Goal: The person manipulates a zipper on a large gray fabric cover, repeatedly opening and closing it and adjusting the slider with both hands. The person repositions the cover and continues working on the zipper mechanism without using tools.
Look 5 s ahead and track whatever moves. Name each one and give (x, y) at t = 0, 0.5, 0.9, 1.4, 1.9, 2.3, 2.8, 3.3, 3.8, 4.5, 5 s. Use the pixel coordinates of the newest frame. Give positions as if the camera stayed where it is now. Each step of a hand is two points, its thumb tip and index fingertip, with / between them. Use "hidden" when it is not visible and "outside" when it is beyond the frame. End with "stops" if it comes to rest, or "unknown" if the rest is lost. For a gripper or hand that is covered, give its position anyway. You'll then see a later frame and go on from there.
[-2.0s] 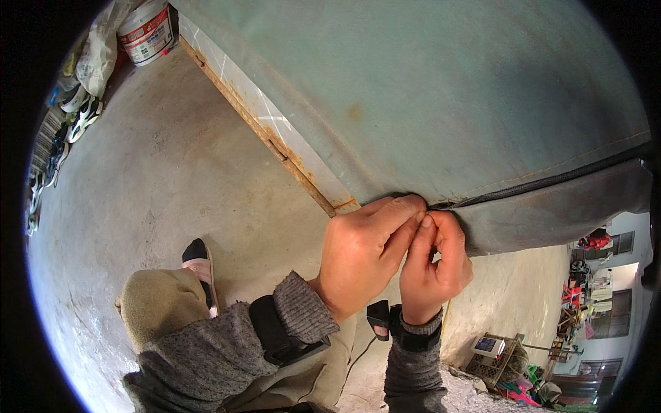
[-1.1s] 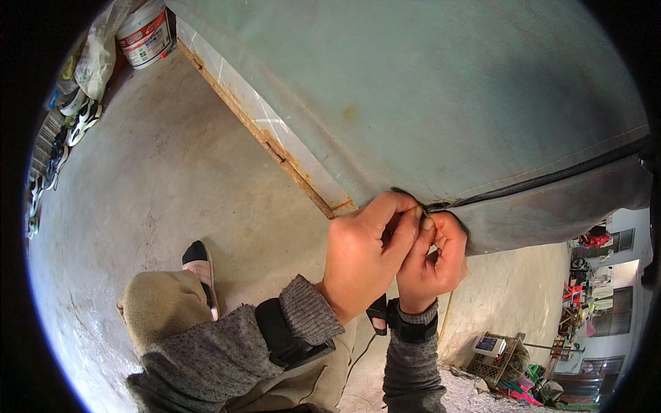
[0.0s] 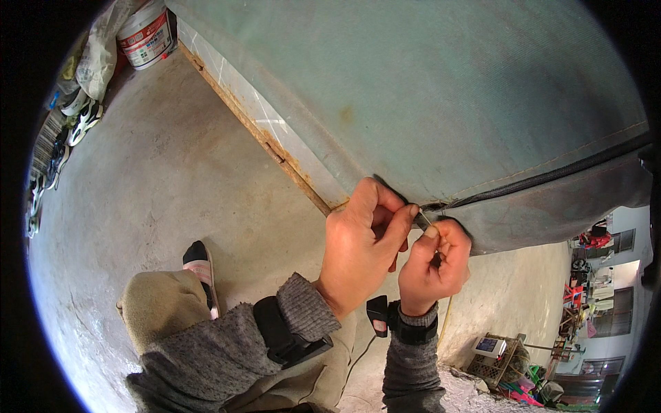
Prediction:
large gray fabric cover with zippers: (442, 103) (446, 106) (448, 106) (453, 91) (481, 58) (481, 43) (527, 36) (553, 33) (565, 30) hidden hidden
sewing needle: (427, 221) (428, 226) (425, 232) (421, 239) (414, 234) (418, 244) (408, 276) (416, 285) (399, 284) hidden hidden
left hand: (411, 206)/(395, 214) (409, 212)/(394, 215) (408, 218)/(392, 216) (402, 227)/(387, 225) (378, 223)/(361, 224) (375, 220)/(358, 221) (412, 239)/(407, 226) (421, 230)/(419, 223) (406, 224)/(399, 221) (310, 167)/(311, 181) (304, 163)/(311, 174)
right hand: (433, 228)/(434, 223) (429, 236)/(434, 232) (425, 244)/(430, 242) (410, 255)/(418, 252) (420, 233)/(432, 227) (425, 247)/(428, 247) (403, 279)/(408, 279) (410, 288)/(417, 289) (394, 291)/(402, 287) (365, 285)/(368, 279) (346, 274)/(349, 269)

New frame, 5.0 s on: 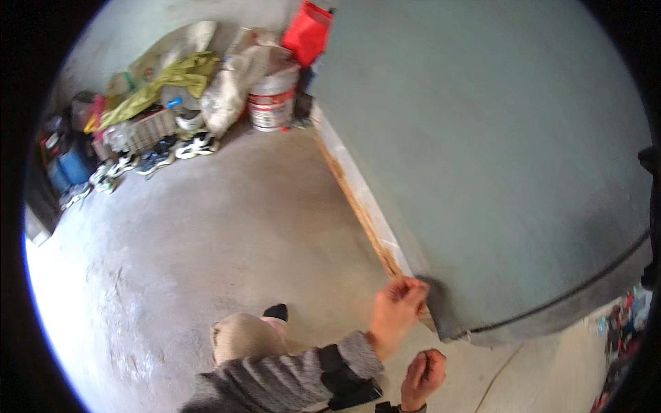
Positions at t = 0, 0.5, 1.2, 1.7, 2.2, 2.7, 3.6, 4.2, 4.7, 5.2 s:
large gray fabric cover with zippers: (491, 170) (491, 170) (491, 170) (491, 170) (491, 170) (491, 170) (471, 94) (461, 97) (462, 92) (469, 96)
left hand: (425, 282)/(425, 289) (424, 271)/(424, 278) (406, 264)/(406, 269) (371, 342)/(371, 345) (279, 340)/(282, 351) (202, 151)/(204, 155) (323, 82)/(320, 83) (313, 77)/(311, 76) (317, 75)/(316, 76) (335, 63)/(333, 69)
right hand: (419, 354)/(421, 352) (413, 346)/(414, 342) (382, 368)/(376, 371) outside outside (123, 274)/(133, 279) (246, 139)/(247, 145) (221, 162)/(223, 170) (225, 158)/(227, 163) (228, 151)/(231, 156)

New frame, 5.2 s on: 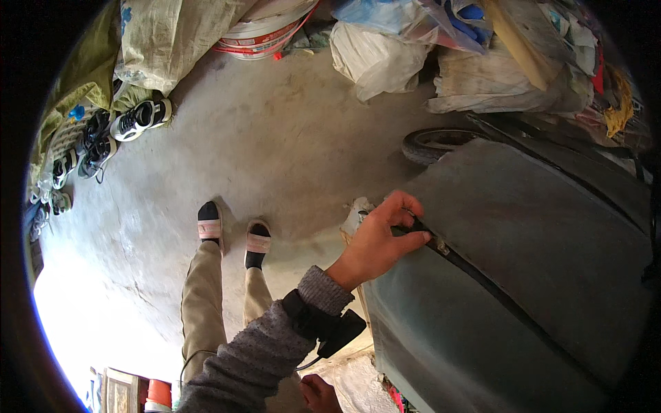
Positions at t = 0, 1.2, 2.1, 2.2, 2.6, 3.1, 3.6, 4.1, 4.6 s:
large gray fabric cover with zippers: (511, 284) (505, 286) (495, 287) (496, 286) (499, 280) (499, 270) (498, 265) (490, 259) (490, 259)
left hand: (425, 242)/(417, 218) (423, 237)/(422, 217) (419, 247)/(427, 222) (422, 250)/(426, 221) (439, 251)/(432, 237) (447, 270)/(442, 260) (445, 282)/(443, 272) (439, 264)/(434, 257) (429, 252)/(427, 247)
right hand: (302, 384)/(303, 381) (308, 379)/(311, 378) (303, 379)/(304, 376) (302, 378)/(304, 376) (306, 378)/(307, 373) (314, 376)/(315, 371) (322, 374)/(322, 370) (327, 374)/(326, 370) (335, 378)/(334, 372)

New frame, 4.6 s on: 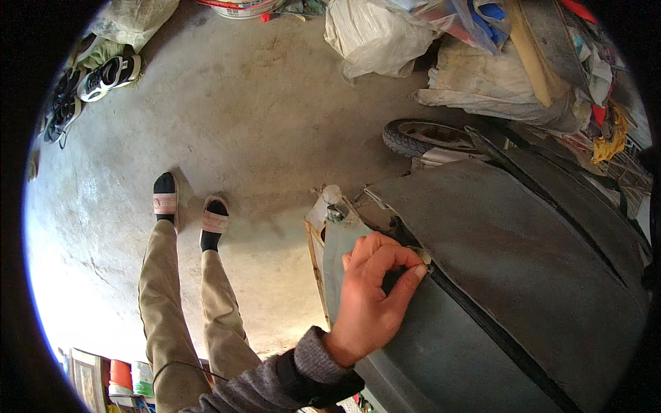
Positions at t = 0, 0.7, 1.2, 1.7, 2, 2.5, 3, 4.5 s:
large gray fabric cover with zippers: (485, 289) (530, 348) (530, 348) (530, 348) (530, 348) (513, 301) (526, 318) (511, 307)
sewing needle: hidden hidden (331, 367) (316, 344) (448, 343) (491, 331) (495, 302) (470, 299)
left hand: (413, 269)/(411, 263) (377, 298)/(386, 290) (338, 385)/(341, 382) (327, 356)/(337, 351) (380, 263)/(387, 252) (440, 277)/(428, 258) (408, 303)/(412, 284) (426, 309)/(417, 293)
right hand: (291, 379)/(290, 373) (361, 378)/(361, 373) (336, 375)/(340, 364) (337, 361)/(342, 347) (427, 367)/(426, 353) (452, 359)/(458, 343) (455, 340)/(471, 314) (445, 329)/(454, 315)

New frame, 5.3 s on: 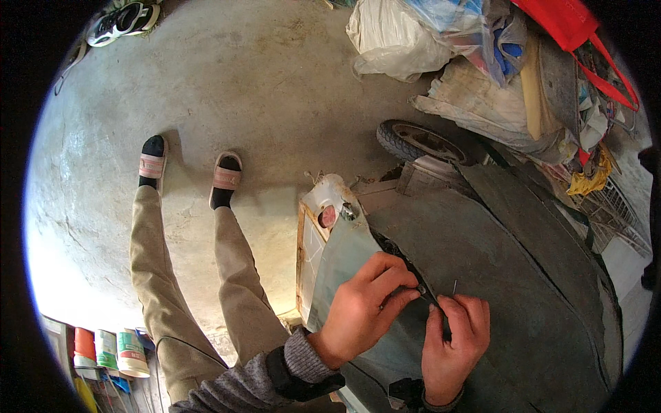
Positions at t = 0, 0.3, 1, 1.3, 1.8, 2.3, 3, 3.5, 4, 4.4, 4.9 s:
sewing needle: (454, 287) (455, 287) (451, 281) (442, 277) (446, 276) (438, 275) stops
left hand: (411, 293)/(413, 279) (413, 290)/(413, 283) (407, 295)/(405, 285) (409, 301)/(408, 293) (409, 302)/(411, 290) (409, 299)/(411, 289) (400, 301)/(406, 290) (404, 306)/(404, 293) (407, 304)/(410, 290) (400, 297)/(408, 286) (397, 294)/(402, 282)
right hand: (435, 309)/(441, 300) (434, 310)/(441, 300) (426, 311)/(436, 291) (422, 306)/(429, 287) (421, 306)/(431, 288) (422, 305)/(426, 287) stops

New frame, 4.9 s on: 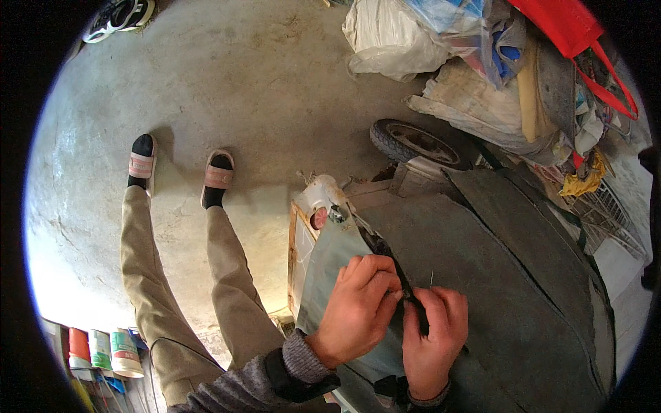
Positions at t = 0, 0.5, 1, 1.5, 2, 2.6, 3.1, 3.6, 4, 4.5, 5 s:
large gray fabric cover with zippers: (475, 292) (474, 294) (476, 294) (410, 299) stops
sewing needle: (431, 280) (425, 287) (446, 284) (409, 305) (282, 275) (246, 300) (230, 311) (228, 310) (228, 311) hidden hidden
left hand: (390, 297)/(395, 287) (391, 297)/(395, 287) (399, 294)/(398, 284) (381, 282)/(379, 273) (240, 254)/(242, 252) (235, 310)/(217, 304) (223, 310)/(221, 307) (222, 312)/(219, 310) (221, 311)/(218, 310) (221, 313)/(219, 311) (221, 309)/(217, 306)
right hand: (411, 305)/(417, 292) (410, 310)/(416, 301) (425, 306)/(429, 287) (399, 309)/(403, 299) (285, 280)/(283, 275) (242, 305)/(240, 299) (234, 314)/(233, 310) (231, 315)/(232, 311) (231, 316)/(231, 312) (225, 309)/(226, 307) (249, 301)/(249, 298)

